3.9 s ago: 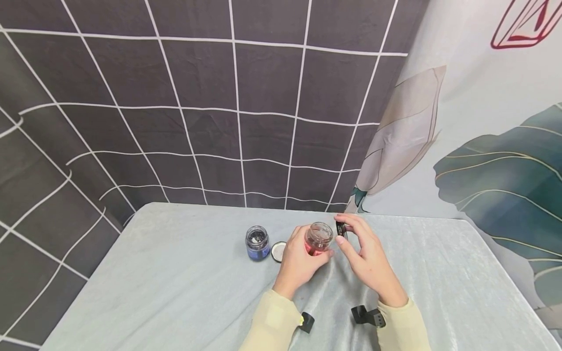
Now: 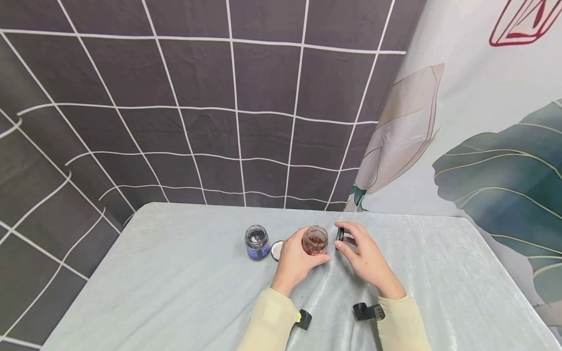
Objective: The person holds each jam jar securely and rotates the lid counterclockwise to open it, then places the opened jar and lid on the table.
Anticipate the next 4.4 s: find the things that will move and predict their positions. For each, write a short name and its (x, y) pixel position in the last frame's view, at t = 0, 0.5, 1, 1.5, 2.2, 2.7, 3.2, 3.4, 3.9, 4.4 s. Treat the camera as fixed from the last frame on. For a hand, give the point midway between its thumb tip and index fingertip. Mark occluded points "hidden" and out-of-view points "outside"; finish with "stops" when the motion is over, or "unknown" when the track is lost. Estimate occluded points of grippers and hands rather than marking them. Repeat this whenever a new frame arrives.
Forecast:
black jar lid with white lining: (340, 235) (338, 237) (338, 240) (336, 243) (334, 246) (334, 247) (334, 249) (335, 250) stops
right hand: (341, 235) (339, 237) (338, 239) (337, 242) (336, 244) (337, 246) (338, 246) (338, 248) (338, 254) (339, 254)

